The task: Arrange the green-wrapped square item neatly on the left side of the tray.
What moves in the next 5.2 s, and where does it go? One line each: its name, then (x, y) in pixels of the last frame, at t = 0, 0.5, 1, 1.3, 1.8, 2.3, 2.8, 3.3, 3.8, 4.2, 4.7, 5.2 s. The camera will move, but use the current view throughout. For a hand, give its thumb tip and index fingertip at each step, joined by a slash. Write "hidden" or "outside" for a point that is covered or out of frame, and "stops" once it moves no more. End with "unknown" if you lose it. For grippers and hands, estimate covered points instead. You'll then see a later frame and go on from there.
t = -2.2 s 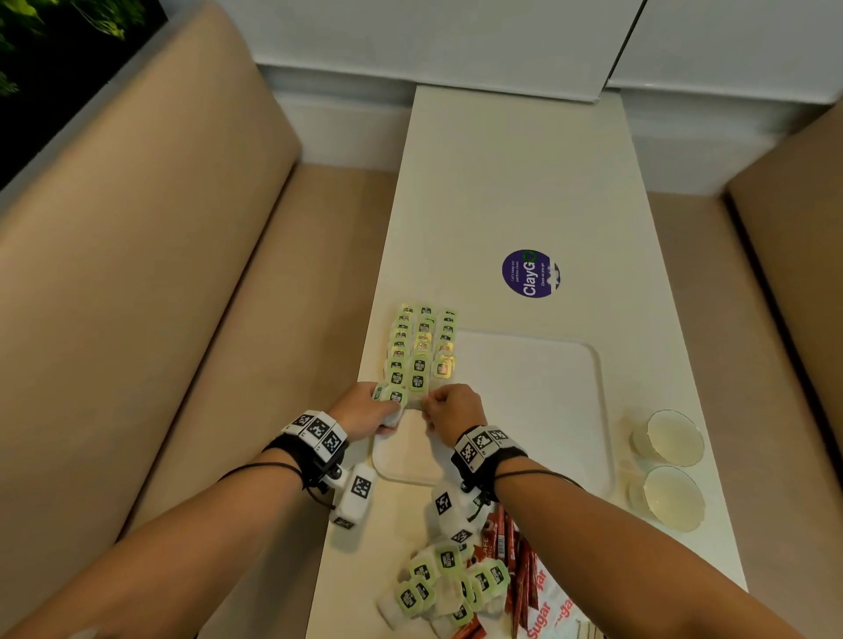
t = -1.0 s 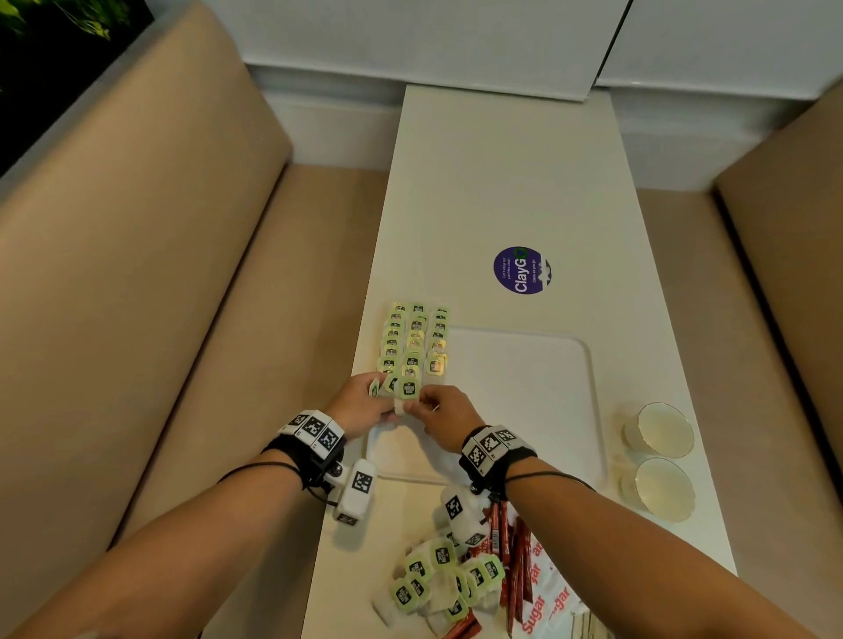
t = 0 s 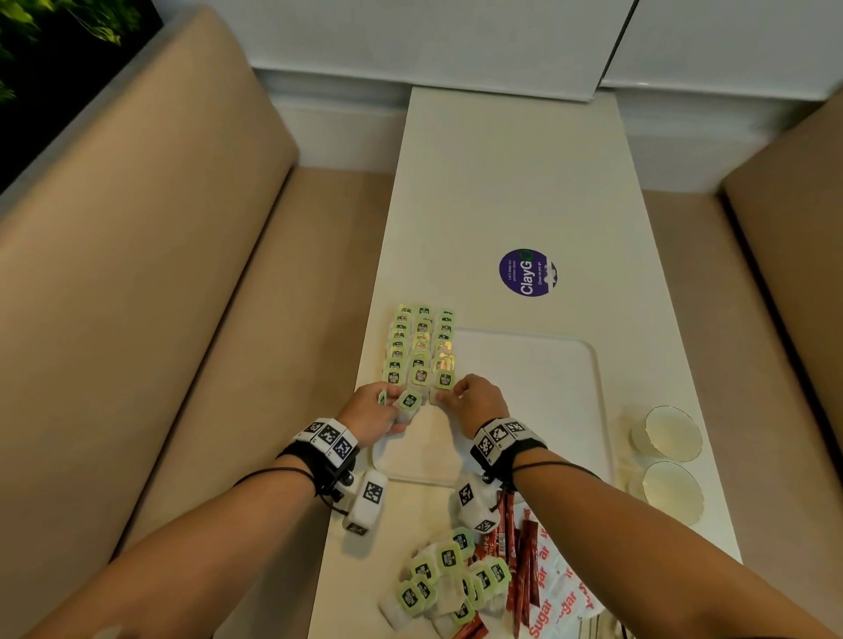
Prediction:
green-wrapped square packet: (410, 402) (410, 398) (398, 398) (401, 397) (404, 390) (404, 385) (393, 387) stops
green-wrapped square packet: (383, 398) (382, 396) (369, 399) (369, 400) (375, 400) (359, 394) (366, 392) (400, 390) (417, 388) stops
left hand: (399, 420)/(408, 401) (403, 419)/(409, 399) (393, 421)/(393, 401) (396, 419)/(392, 400) (397, 401)/(396, 400) (366, 409)/(379, 402) (370, 408)/(373, 400) (401, 399)/(392, 383) (393, 412)/(385, 398) (389, 414)/(383, 399) (415, 478)/(407, 461) (428, 577)/(429, 545)
right hand: (439, 392)/(456, 398) (440, 392)/(462, 402) (434, 400)/(426, 397) (424, 397)/(422, 397) (406, 396)/(422, 414) (409, 407)/(416, 422) (388, 403)/(412, 418) (404, 403)/(415, 424) (426, 402)/(426, 420) (425, 399)/(428, 422) (437, 459)/(446, 470) (447, 565)/(447, 525)

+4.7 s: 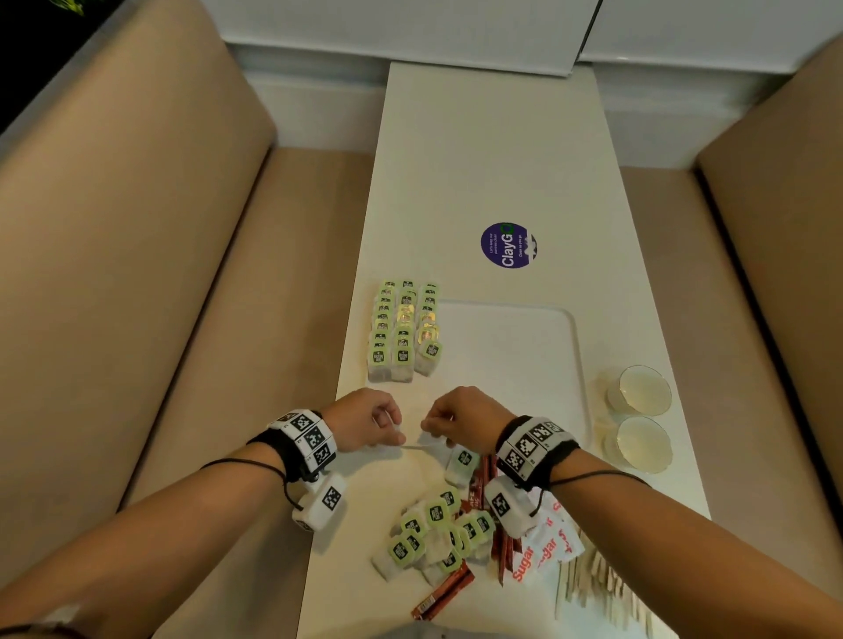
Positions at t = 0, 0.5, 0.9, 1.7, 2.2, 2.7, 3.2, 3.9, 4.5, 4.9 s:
green-wrapped square packet: hidden hidden (438, 515) (423, 448) (417, 407) (416, 380) (409, 370) (422, 358) (422, 354) (424, 348)
green-wrapped square packet: hidden hidden hidden (406, 448) (400, 397) (392, 380) (385, 377) stops
left hand: (403, 441)/(395, 426) (417, 530)/(417, 503) (415, 519)/(412, 510) (411, 431)/(413, 429) (419, 419)/(423, 402) (407, 392)/(408, 381) (398, 386)/(401, 377) (399, 385)/(398, 375) (386, 380)/(396, 384) (390, 379)/(397, 381)
right hand: (423, 421)/(432, 432) (434, 518)/(434, 484) (440, 499)/(439, 485) (427, 432)/(421, 426) (418, 406)/(430, 398) (424, 371)/(430, 370) (432, 364)/(443, 381) (422, 376)/(440, 390) (427, 372)/(439, 374) (423, 352)/(450, 359)

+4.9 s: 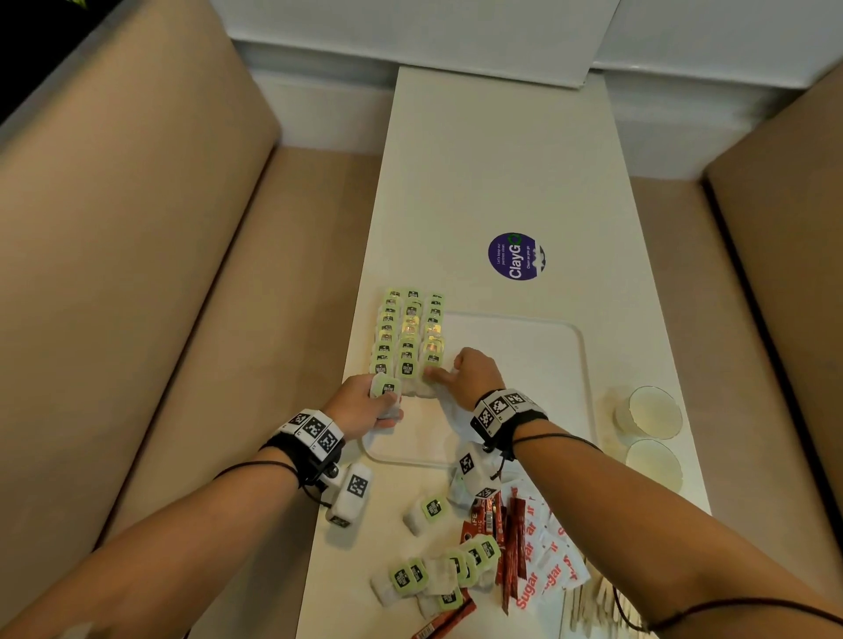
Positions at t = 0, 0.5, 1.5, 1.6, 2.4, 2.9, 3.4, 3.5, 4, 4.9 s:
green-wrapped square packet: (386, 387) (388, 383) (396, 371) (400, 368) (380, 382) stops
green-wrapped square packet: hidden (373, 380) (358, 382) (353, 382) (358, 389) (395, 391) (402, 388) stops
left hand: (393, 394)/(401, 396) (401, 386)/(402, 388) (368, 388)/(373, 387) (359, 390)/(367, 388) (361, 399)/(367, 390) (385, 404)/(383, 393) (372, 411)/(377, 401) (369, 410)/(377, 402) (398, 446)/(397, 435) (423, 531)/(435, 493)
right hand: (428, 367)/(456, 375) (402, 391)/(409, 407) (404, 386)/(422, 403) (407, 384)/(421, 404) (390, 400)/(399, 417) (403, 402)/(405, 415) (410, 400)/(425, 418) (409, 400)/(427, 416) (422, 445)/(446, 450) (455, 497)/(481, 483)

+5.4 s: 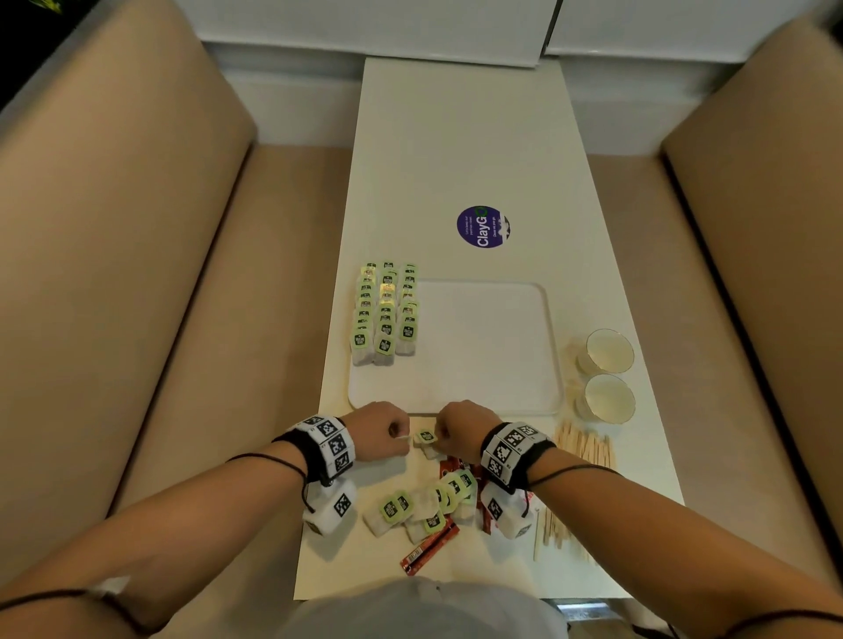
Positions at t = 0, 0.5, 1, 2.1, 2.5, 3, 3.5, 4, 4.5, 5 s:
green-wrapped square packet: hidden hidden (457, 487) (428, 393) (407, 353) (409, 336) stops
green-wrapped square packet: (427, 439) (409, 405) hidden (402, 388) (384, 356) (372, 354) (376, 354) (376, 353) (368, 333) (357, 345)
green-wrapped square packet: (406, 451) (402, 447) (398, 443) hidden hidden hidden hidden hidden hidden (332, 386)
left hand: (406, 449)/(396, 445) (423, 396)/(415, 402) (408, 430)/(419, 425) (430, 397)/(417, 398) (411, 356)/(403, 350) (391, 362)/(389, 362) (385, 374)/(394, 364) (384, 378)/(383, 360) (363, 369)/(360, 360) (325, 335)/(354, 369)
right hand: (435, 446)/(449, 447) (416, 408)/(427, 414) (445, 489)/(445, 468) (427, 381)/(418, 381) (408, 359)/(417, 367) (416, 353)/(419, 372) (408, 356)/(426, 368) (388, 354)/(393, 367) (379, 345)/(385, 364) (367, 357)/(372, 375)

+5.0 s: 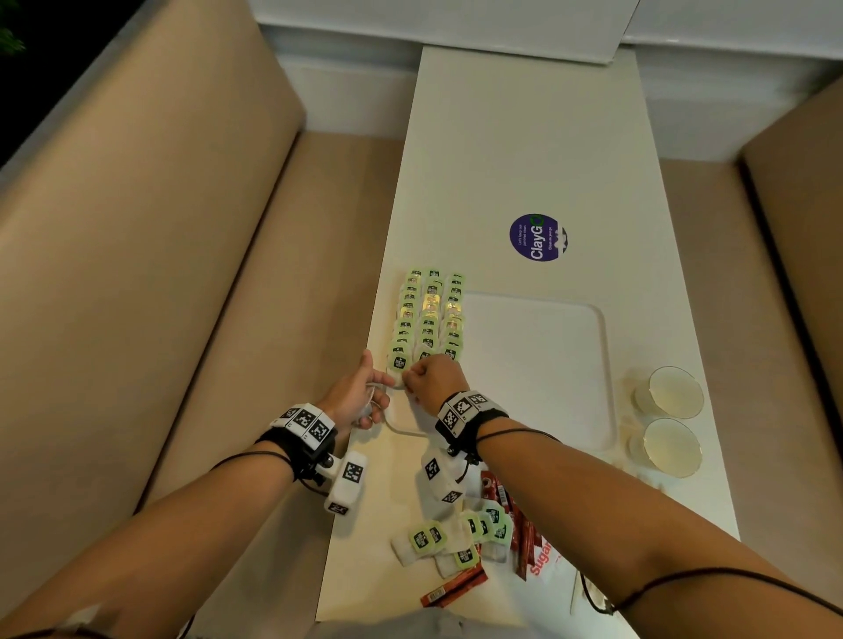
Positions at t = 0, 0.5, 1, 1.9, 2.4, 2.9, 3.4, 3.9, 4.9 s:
green-wrapped square packet: (369, 403) (381, 388) (405, 372) (429, 372) (427, 366) stops
left hand: (365, 348)/(392, 385) (365, 333)/(406, 371) (402, 350)/(413, 366) (393, 390)/(401, 378) (394, 389)/(405, 381) (404, 375)/(394, 365) (406, 367)/(399, 345) (403, 363)/(408, 338) (423, 415)/(410, 406)
right hand: (407, 373)/(410, 393) (390, 380)/(392, 370) (412, 374)/(417, 378) (440, 382)/(445, 397) (428, 375)/(440, 371) (442, 350)/(458, 349) (453, 356)/(452, 348) (448, 339)/(451, 345) (462, 385)/(461, 382)

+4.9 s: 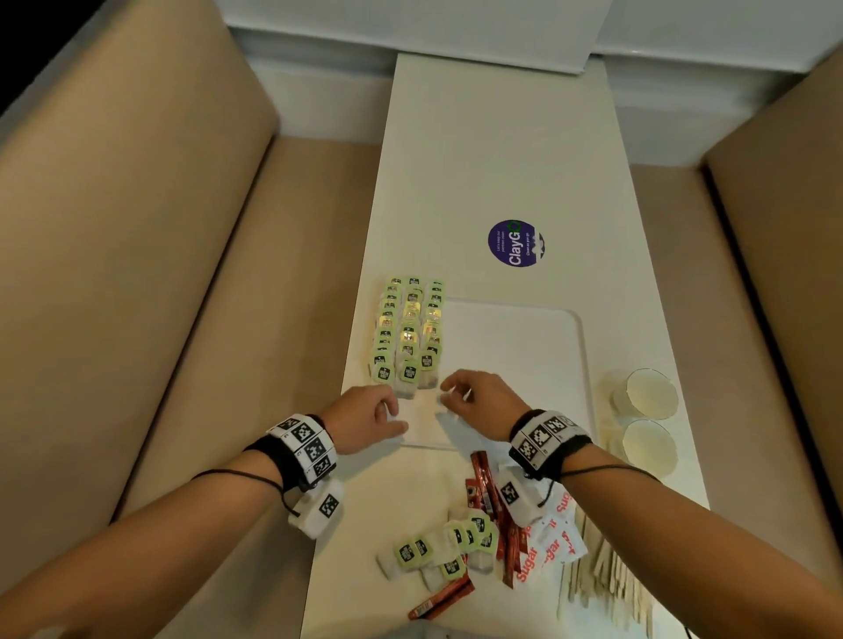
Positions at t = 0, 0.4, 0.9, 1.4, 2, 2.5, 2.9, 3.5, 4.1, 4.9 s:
pair of green-wrapped square packets: (410, 552) (410, 552) (410, 550) (417, 477) (415, 407) (418, 413) (404, 416) (398, 414) (397, 406) (392, 393)
green-wrapped square packet: (439, 541) (439, 541) (455, 537) (450, 488) (444, 437) (443, 432) (437, 430) (439, 430) (434, 411) (424, 388)
left hand: (405, 425)/(392, 416) (425, 543)/(425, 519) (416, 550)/(411, 536) (429, 475)/(425, 484) (416, 395)/(437, 389) (445, 452)/(446, 410) (426, 440)/(430, 413) (416, 424)/(420, 417) (421, 415)/(420, 414) (414, 398)/(410, 394)
right hand: (443, 393)/(443, 390) (451, 508)/(450, 500) (452, 545)/(443, 516) (451, 484)/(460, 488) (435, 416)/(457, 437) (433, 424)/(445, 427) (442, 437)/(439, 429) (443, 422)/(430, 411) (428, 402)/(421, 382) (427, 399)/(439, 412)

